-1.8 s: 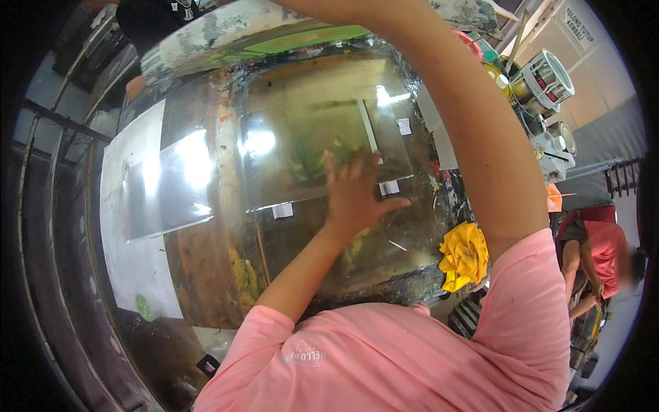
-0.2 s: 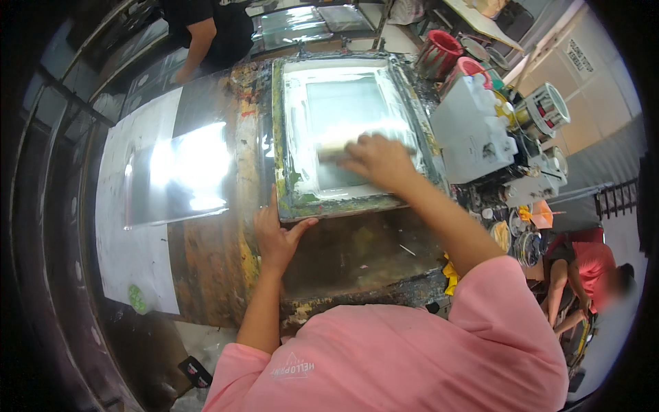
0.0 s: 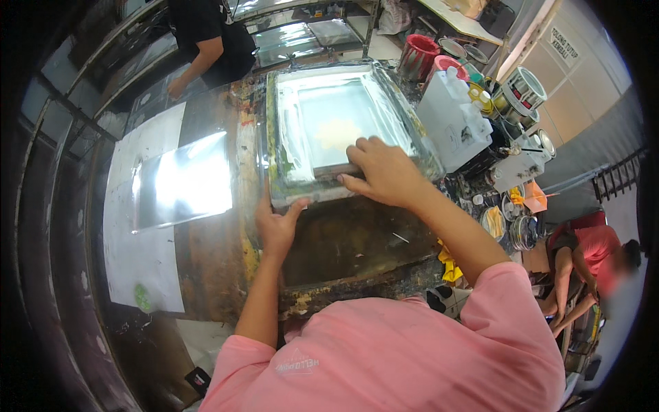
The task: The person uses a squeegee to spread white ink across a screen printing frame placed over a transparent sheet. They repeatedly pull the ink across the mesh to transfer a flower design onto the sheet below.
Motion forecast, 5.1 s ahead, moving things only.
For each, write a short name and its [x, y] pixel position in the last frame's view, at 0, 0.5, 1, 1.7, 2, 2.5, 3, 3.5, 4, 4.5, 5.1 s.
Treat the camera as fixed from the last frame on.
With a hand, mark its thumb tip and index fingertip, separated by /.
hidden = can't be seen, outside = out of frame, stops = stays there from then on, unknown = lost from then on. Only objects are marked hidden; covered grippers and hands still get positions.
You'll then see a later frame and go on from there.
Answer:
screen printing frame: [345, 129] [349, 44] [315, 39] [324, 61] [318, 60] [334, 44] [335, 47] [339, 134] [337, 131] [337, 131] [345, 106]
wooden squeegee: [358, 169] hidden hidden [328, 34] [333, 30] [344, 89] [351, 139] [355, 177] [335, 102] [337, 104] [363, 92]
transparent plastic sheet: hidden [350, 123] [282, 102] [183, 138] [183, 138] hidden hidden hidden hidden hidden hidden
transparent plastic sheet: [183, 183] [183, 183] [183, 183] [173, 199] [224, 174] [331, 150] [343, 146] hidden hidden hidden [336, 154]
left hand: [307, 195]/[269, 170] [317, 211]/[279, 180] [221, 158]/[206, 148] [207, 197]/[205, 191] [296, 222]/[258, 184] [400, 192]/[368, 150] [401, 185]/[373, 148] [313, 212]/[279, 191] [310, 209]/[278, 180] [309, 207]/[268, 176] [293, 158]/[246, 133]
right hand: [342, 178]/[357, 161] [326, 10]/[352, 15] outside/[349, 5] [307, 32]/[332, 22] [317, 27]/[349, 30] outside/[350, 10] [332, 4]/[356, 11] [341, 188]/[351, 176] [319, 111]/[326, 102] [318, 114]/[325, 105] [332, 99]/[353, 89]

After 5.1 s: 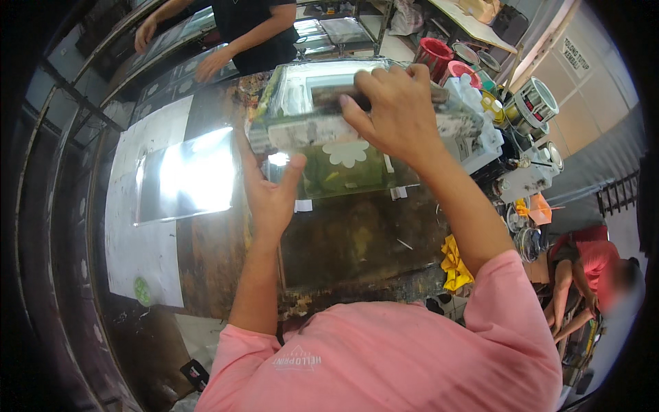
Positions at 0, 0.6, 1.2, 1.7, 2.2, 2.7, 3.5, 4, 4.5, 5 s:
screen printing frame: [355, 108] [339, 23] [329, 56] [332, 50] [345, 41] [342, 48] [341, 52] [354, 52] [347, 136] [347, 132]
wooden squeegee: [376, 97] [362, 59] [344, 19] [345, 15] hidden hidden hidden hidden [361, 194] [342, 91]
transparent plastic sheet: [345, 160] [332, 123] [231, 129] [231, 129] hidden hidden hidden hidden hidden hidden
transparent plastic sheet: [185, 177] [185, 177] [181, 183] [202, 179] [341, 146] [345, 150] [345, 153] [342, 160] hidden hidden
left hand: [300, 161]/[252, 133] [281, 138]/[260, 125] [205, 194]/[191, 181] [277, 219]/[246, 186] [419, 199]/[390, 155] [416, 196]/[383, 156] [412, 205]/[382, 166] [398, 196]/[366, 159] [319, 221]/[283, 192] [317, 216]/[282, 186]
right hand: [342, 102]/[364, 93] outside [315, 22]/[352, 21] [317, 20]/[352, 20] outside/[365, 16] outside [325, 5]/[363, 19] [318, 18]/[358, 19] [346, 204]/[353, 192] [323, 100]/[332, 92]

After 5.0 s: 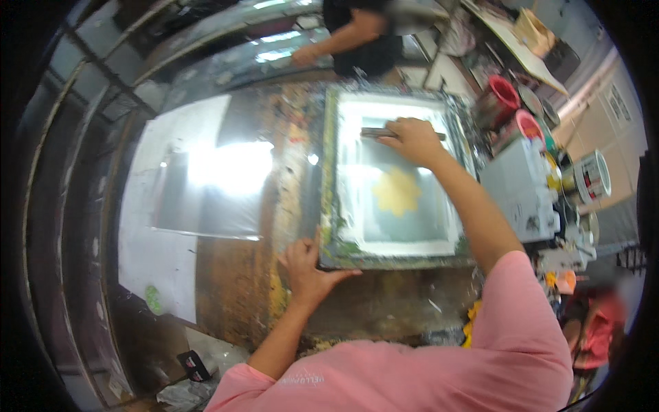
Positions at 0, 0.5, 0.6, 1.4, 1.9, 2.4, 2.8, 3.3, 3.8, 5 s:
screen printing frame: [396, 177] [396, 177] [396, 177] [432, 110] [442, 107] [411, 118] [409, 102] [424, 94] [414, 86] [399, 184]
wooden squeegee: [404, 134] [411, 171] [414, 219] [497, 74] [505, 81] [465, 121] [456, 83] [461, 83] hidden [402, 253]
transparent plastic sheet: hidden hidden hidden [404, 220] [288, 184] [228, 176] [228, 176] [228, 176] hidden hidden
transparent plastic sheet: [212, 192] [212, 192] [212, 192] [212, 192] [212, 192] [212, 192] [212, 198] [310, 196] [393, 204] hidden
left hand: [354, 274]/[322, 236] [357, 291]/[312, 247] [356, 297]/[313, 251] [371, 266]/[332, 228] [225, 211]/[206, 191] [231, 248]/[221, 242] [232, 228]/[227, 225] [392, 281]/[371, 226] [440, 284]/[426, 229] [356, 275]/[321, 236]
right hand: [381, 141]/[391, 132] [386, 181]/[396, 170] [387, 238]/[402, 223] [459, 61]/[493, 79] [456, 64]/[494, 86] [418, 118]/[474, 125] [424, 83]/[467, 84] [442, 75]/[474, 94] [445, 49]/[454, 35] [384, 269]/[394, 253]

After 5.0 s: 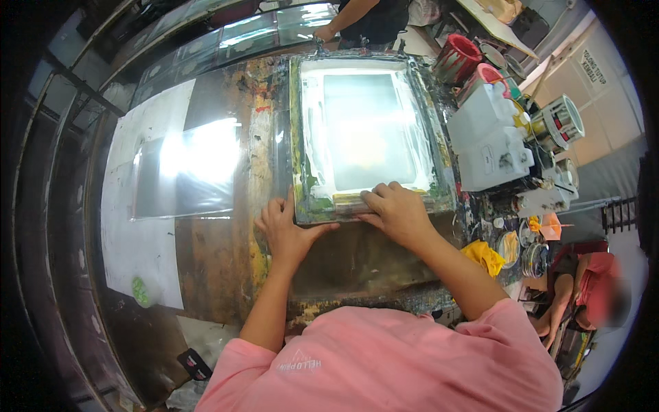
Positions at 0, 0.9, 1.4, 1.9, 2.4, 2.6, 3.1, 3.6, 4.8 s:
screen printing frame: [366, 136] [366, 136] [377, 134] [370, 39] [368, 46] [364, 55] [353, 61] [361, 44] [387, 97]
wooden squeegee: [377, 198] [373, 124] [413, 186] outside outside [410, 14] [401, 23] hidden [421, 82]
transparent plastic sheet: hidden hidden [378, 215] [370, 155] [245, 148] [183, 154] [183, 154] [183, 154] hidden
transparent plastic sheet: [186, 172] [186, 172] [186, 172] [186, 172] [186, 172] [186, 172] [179, 182] [257, 162] [380, 204]
left hand: [333, 228]/[293, 193] [333, 223]/[285, 183] [332, 217]/[283, 176] [340, 210]/[297, 177] [195, 180]/[182, 167] [180, 185]/[163, 176] [208, 212]/[204, 204] [354, 230]/[316, 173] [338, 157]/[293, 119]
right hand: [361, 217]/[368, 199] [351, 136]/[362, 125] [386, 197]/[406, 176] outside outside/[423, 7] [362, 11]/[421, 21] [369, 17]/[417, 26] [369, 0]/[424, 23] [377, 69]/[410, 57]

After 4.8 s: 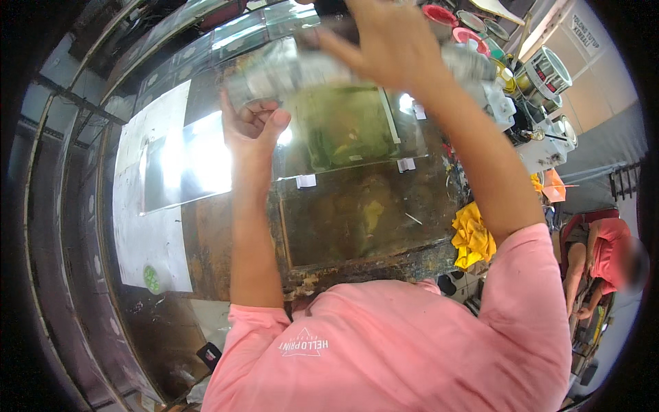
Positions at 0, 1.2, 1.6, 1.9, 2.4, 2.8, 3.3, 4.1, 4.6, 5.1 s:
screen printing frame: [350, 64] [349, 106] [349, 106] [358, 93] [339, 19] [340, 20] [338, 48] [322, 16] [332, 14] [333, 20]
wooden squeegee: [360, 39] [339, 43] [366, 153] [362, 114] outside outside [314, 11] outside [339, 31] [353, 82]
transparent plastic sheet: [345, 132] [345, 132] [345, 132] [345, 132] [340, 115] [264, 115] [195, 127] [195, 127] hidden hidden
transparent plastic sheet: [187, 165] [187, 165] [187, 165] [187, 165] [187, 165] [187, 165] [185, 179] [240, 145] [349, 128] [349, 129]
left hand: [297, 113]/[265, 93] [319, 189]/[270, 151] [318, 200]/[270, 166] [297, 169]/[255, 140] [329, 157]/[284, 134] [221, 155]/[199, 144] [209, 191]/[188, 182] [322, 194]/[293, 146] [418, 186]/[393, 134] [417, 184]/[395, 136]
right hand: [314, 35]/[351, 22] [315, 46]/[324, 40] [343, 164]/[358, 149] [332, 132]/[354, 111] outside outside [262, 18]/[326, 6] outside outside outside

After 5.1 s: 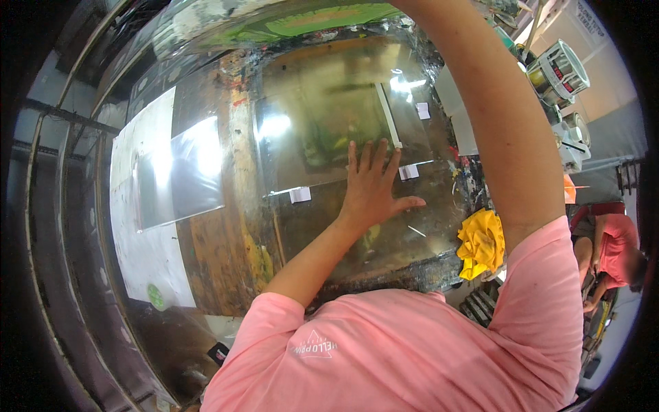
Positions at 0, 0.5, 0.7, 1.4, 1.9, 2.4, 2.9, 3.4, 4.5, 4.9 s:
screen printing frame: [314, 16] [334, 110] [340, 119] [340, 109] [335, 118] [311, 54] outside [278, 44] [317, 10] [314, 16]
wooden squeegee: [338, 107] [354, 152] [358, 194] [329, 49] [356, 182] [299, 4] outside [273, 0] hidden hidden
transparent plastic sheet: [179, 175] [179, 175] [179, 175] [179, 175] [179, 175] [179, 175] [179, 175] [182, 194] [345, 132] [347, 130]
left hand: [420, 203]/[395, 149] [300, 207]/[259, 171] [315, 221]/[272, 194] [315, 211]/[263, 173] [308, 216]/[261, 187] [322, 210]/[260, 172] [212, 165]/[192, 153] [193, 220]/[180, 215] [417, 198]/[386, 141] [418, 200]/[390, 147]
right hand: outside [320, 168]/[338, 142] [341, 204]/[346, 185] [304, 63]/[317, 53] [331, 197]/[349, 177] [247, 26]/outside outside [220, 17]/outside outside outside

